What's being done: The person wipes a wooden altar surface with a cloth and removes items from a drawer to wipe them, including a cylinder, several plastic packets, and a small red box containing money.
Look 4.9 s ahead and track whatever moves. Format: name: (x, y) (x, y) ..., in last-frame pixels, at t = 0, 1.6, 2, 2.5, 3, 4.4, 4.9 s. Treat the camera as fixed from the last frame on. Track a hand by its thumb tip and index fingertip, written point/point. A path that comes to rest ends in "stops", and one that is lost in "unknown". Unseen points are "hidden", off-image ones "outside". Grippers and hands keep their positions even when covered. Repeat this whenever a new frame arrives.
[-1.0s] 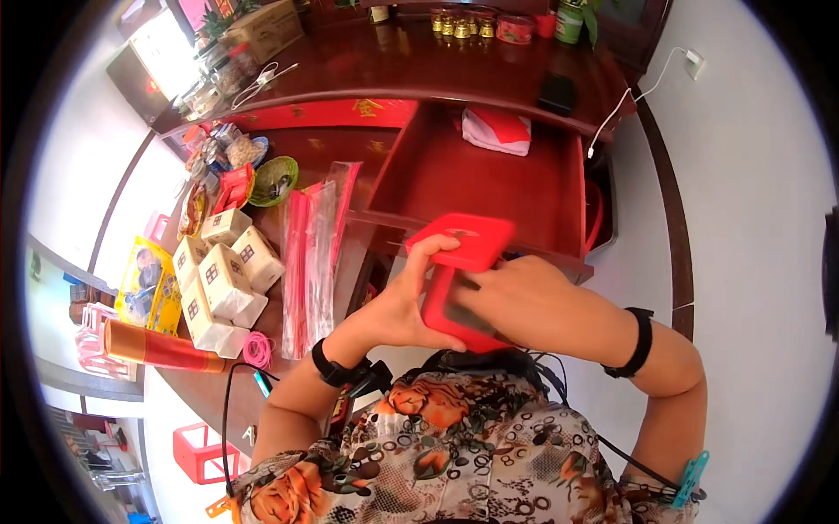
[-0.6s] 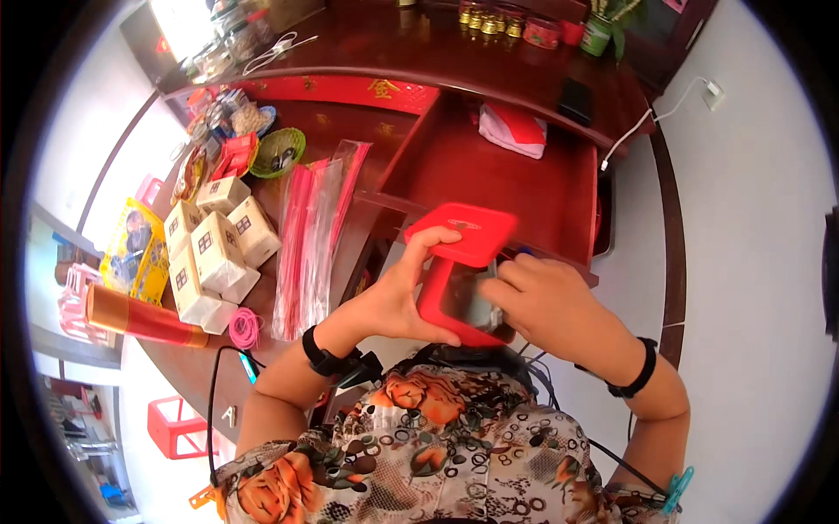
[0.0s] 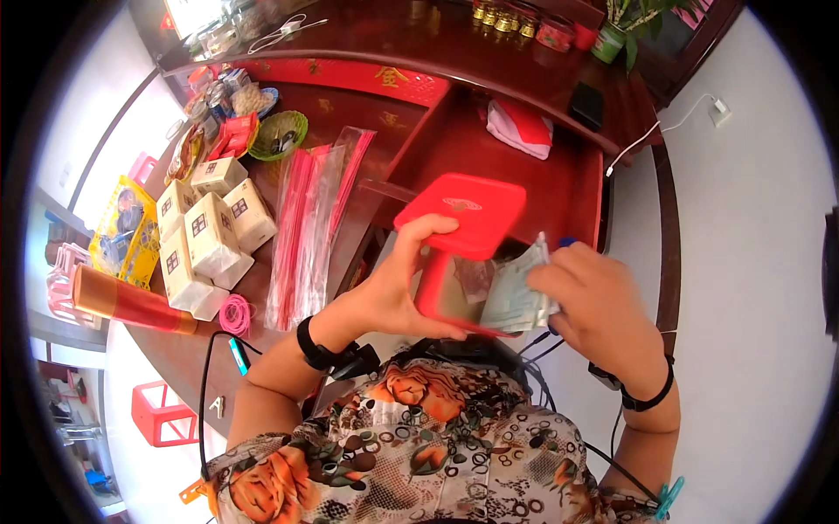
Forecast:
small red box: (461, 293) (466, 303) (477, 297) (480, 305) (504, 329) (462, 268) (393, 249)
red box lid: (461, 214) (442, 230) (460, 233) (468, 240) (506, 261) (460, 230) (386, 217)
bundle of banknotes: (519, 291) (508, 266) (486, 298) (478, 307) (500, 331) hidden hidden
blue cloth: (565, 245) (540, 302) (554, 299) (568, 295) (579, 292) (519, 277) (481, 291)
left hand: (457, 332)/(449, 218) (476, 337)/(437, 248) (481, 337)/(455, 245) (478, 347)/(464, 248) (477, 363)/(496, 267) (454, 316)/(435, 226) (384, 277)/(348, 223)
right hand: (552, 305)/(546, 287) (540, 274)/(534, 250) (522, 301)/(507, 270) (506, 313)/(489, 274) (561, 232)/(552, 203) (492, 296)/(496, 212) (469, 285)/(454, 194)

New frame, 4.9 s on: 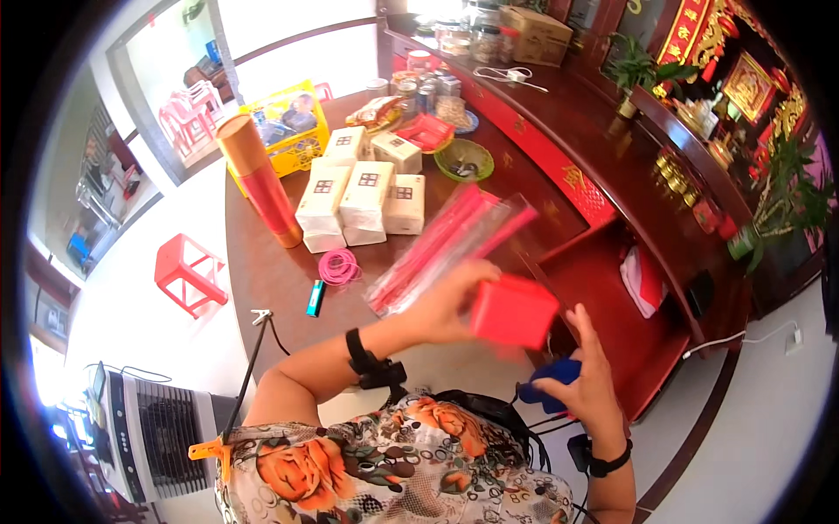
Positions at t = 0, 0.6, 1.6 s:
small red box: (513, 314) (339, 165) (407, 175)
red box lid: (524, 288) (343, 149) (406, 165)
blue cloth: (551, 384) (583, 394) (593, 406)
left hand: (490, 329)/(496, 274) (332, 197)/(332, 160) (640, 301)/(633, 293)
right hand: (544, 375)/(579, 304) (598, 370)/(610, 346) (590, 407)/(609, 397)

